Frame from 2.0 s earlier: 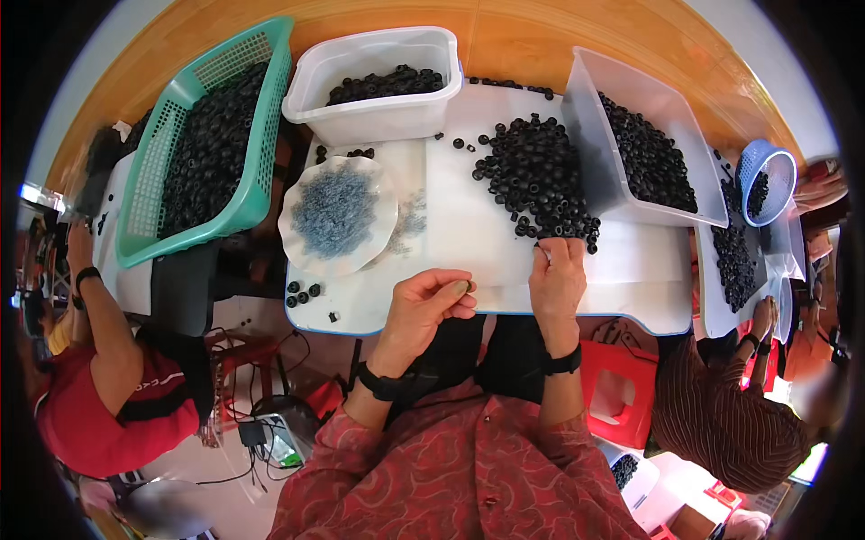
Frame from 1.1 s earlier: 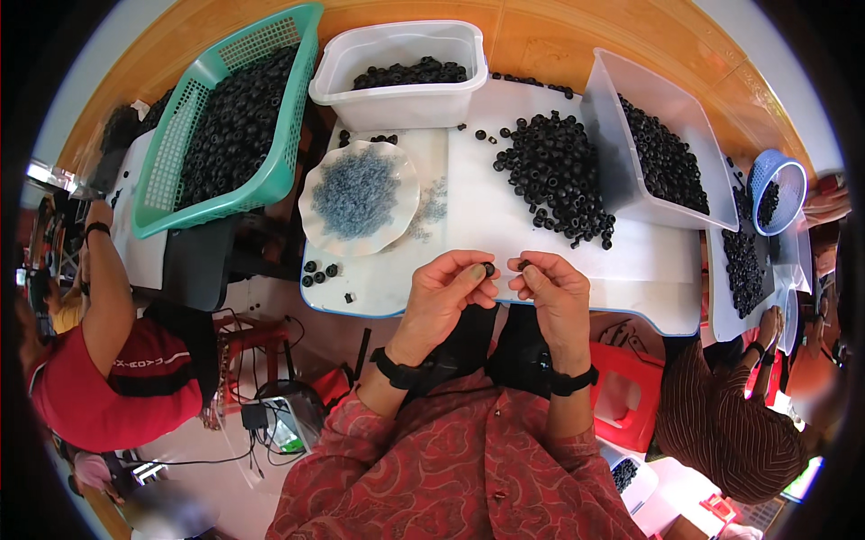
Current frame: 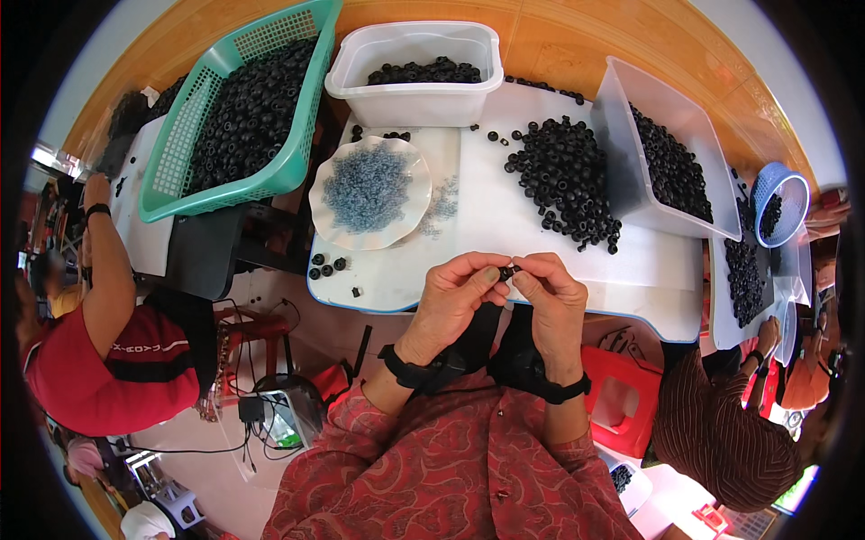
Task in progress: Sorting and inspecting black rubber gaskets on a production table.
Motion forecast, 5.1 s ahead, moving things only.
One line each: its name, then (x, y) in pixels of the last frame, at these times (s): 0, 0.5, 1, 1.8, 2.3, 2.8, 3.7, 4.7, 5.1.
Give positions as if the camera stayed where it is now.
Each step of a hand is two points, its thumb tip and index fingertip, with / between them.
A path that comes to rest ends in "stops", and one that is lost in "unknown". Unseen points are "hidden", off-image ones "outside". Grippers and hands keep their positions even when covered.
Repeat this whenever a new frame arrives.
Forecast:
right hand: (517, 277)/(518, 262) (515, 277)/(517, 264) (512, 279)/(513, 267) (508, 280)/(506, 270) (506, 278)/(507, 267) (503, 275)/(503, 265) (501, 270)/(497, 259) (464, 276)/(468, 236) (470, 266)/(468, 233)

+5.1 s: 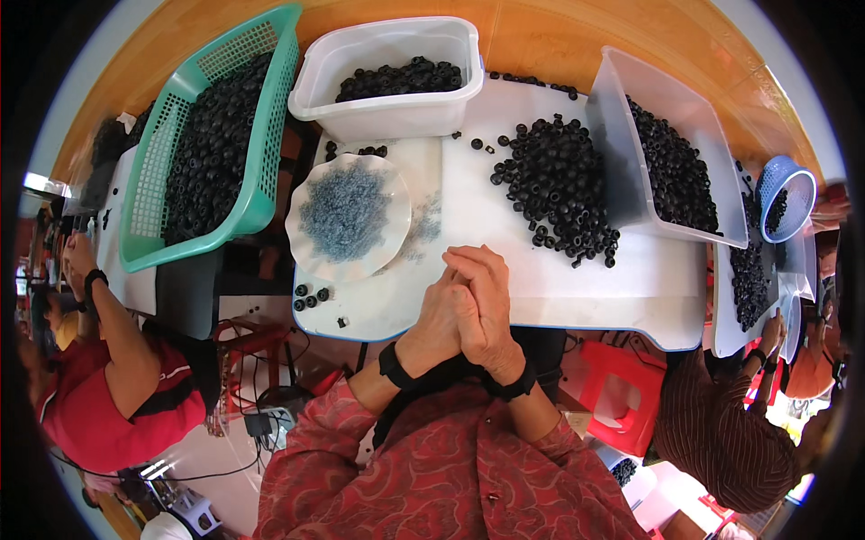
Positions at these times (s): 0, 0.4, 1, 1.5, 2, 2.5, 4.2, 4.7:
black rubber gasket ring: hidden hidden hidden hidden hidden (472, 292) (529, 400) (531, 388)
left hand: (485, 293)/(488, 271) (496, 294)/(499, 268) (495, 294)/(496, 269) (487, 298)/(485, 272) (469, 280)/(473, 268) (470, 304)/(475, 278) (526, 394)/(534, 372) (501, 370)/(527, 354)
right hand: (455, 295)/(452, 259) (453, 301)/(447, 271) (450, 303)/(442, 281) (451, 301)/(446, 272) (492, 287)/(495, 273) (482, 298)/(484, 287) (548, 385)/(540, 381) (546, 381)/(539, 366)

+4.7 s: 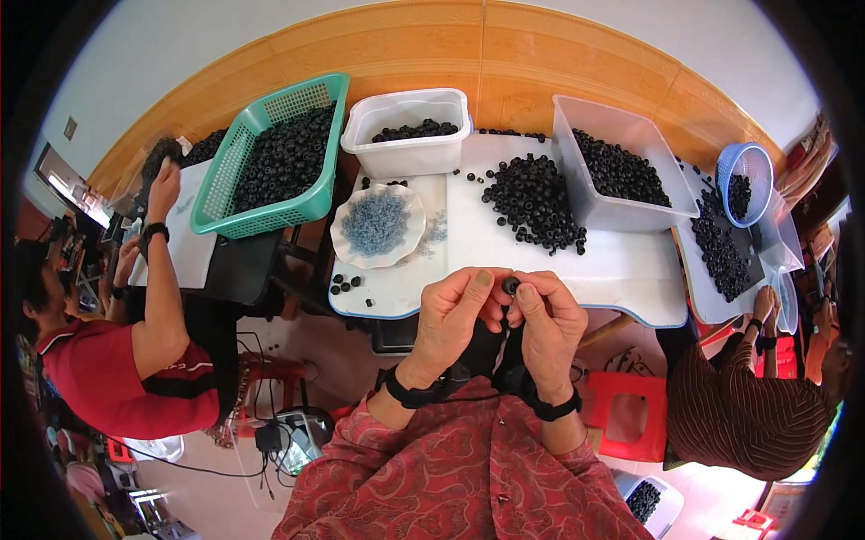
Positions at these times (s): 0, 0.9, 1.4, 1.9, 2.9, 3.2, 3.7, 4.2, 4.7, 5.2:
black rubber gasket ring: (511, 285) (490, 298) (489, 312) (472, 296) (351, 296) (348, 290) (341, 283) stops
left hand: (488, 277)/(508, 277) (488, 311)/(494, 284) (486, 323)/(494, 299) (474, 312)/(481, 291) (356, 301)/(347, 294) (354, 298)/(345, 292) (446, 293)/(442, 287) (437, 283)/(437, 280) (453, 278)/(457, 272) (461, 270)/(468, 274)
right hand: (524, 289)/(517, 278) (506, 308)/(506, 298) (497, 325)/(507, 312) (487, 308)/(494, 304) (493, 291)/(497, 289) (491, 293)/(495, 290) (491, 293)/(495, 292) (492, 294)/(495, 292) (488, 293)/(492, 291) (524, 260)/(525, 245)

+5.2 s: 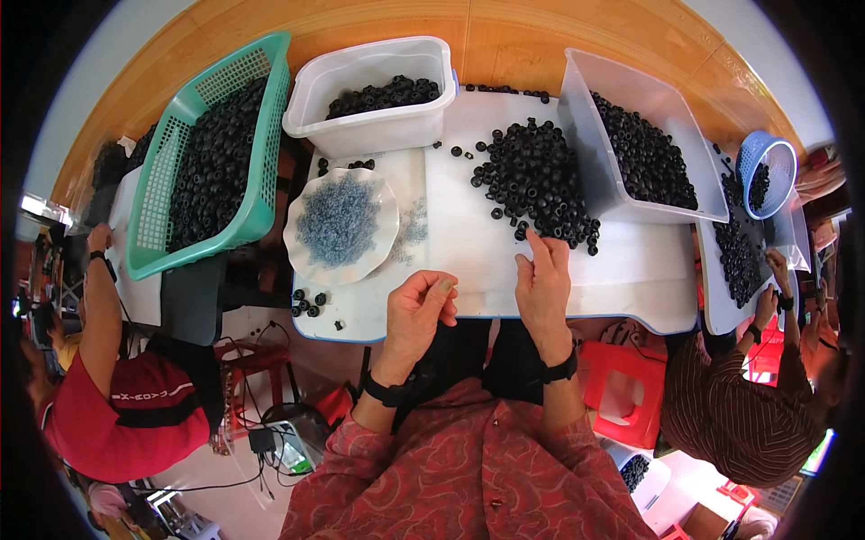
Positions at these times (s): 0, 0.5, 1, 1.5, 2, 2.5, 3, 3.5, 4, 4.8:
black rubber gasket ring: (520, 234) (509, 241) (508, 241) (472, 281) (465, 287) (464, 290) stops
right hand: (524, 259)/(526, 242) (520, 248)/(520, 242) (515, 249)/(515, 236) (478, 290)/(481, 276) (470, 297)/(474, 283) (469, 298)/(473, 285) stops

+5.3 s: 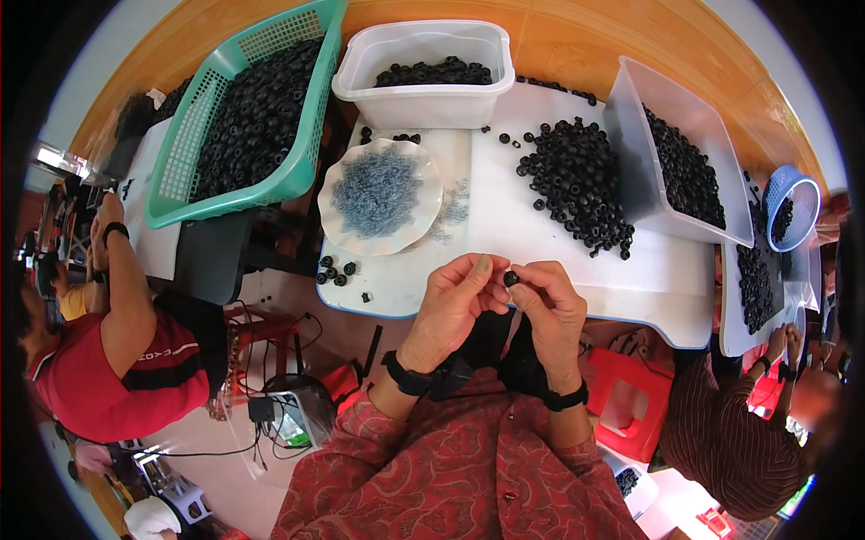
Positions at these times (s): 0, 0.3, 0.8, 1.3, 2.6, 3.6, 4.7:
small black insert: hidden hidden hidden hidden (589, 251) (551, 277) (534, 287)
left hand: (486, 260)/(505, 263) (495, 268)/(511, 264) (502, 272)/(517, 264) (504, 279)/(521, 268) (494, 281)/(506, 271) (509, 283)/(521, 273) (505, 287)/(520, 274)
right hand: (514, 290)/(516, 271) (517, 290)/(519, 271) (522, 287)/(527, 273) (526, 290)/(528, 279) (598, 258)/(598, 251) (554, 283)/(554, 273) (534, 294)/(535, 279)

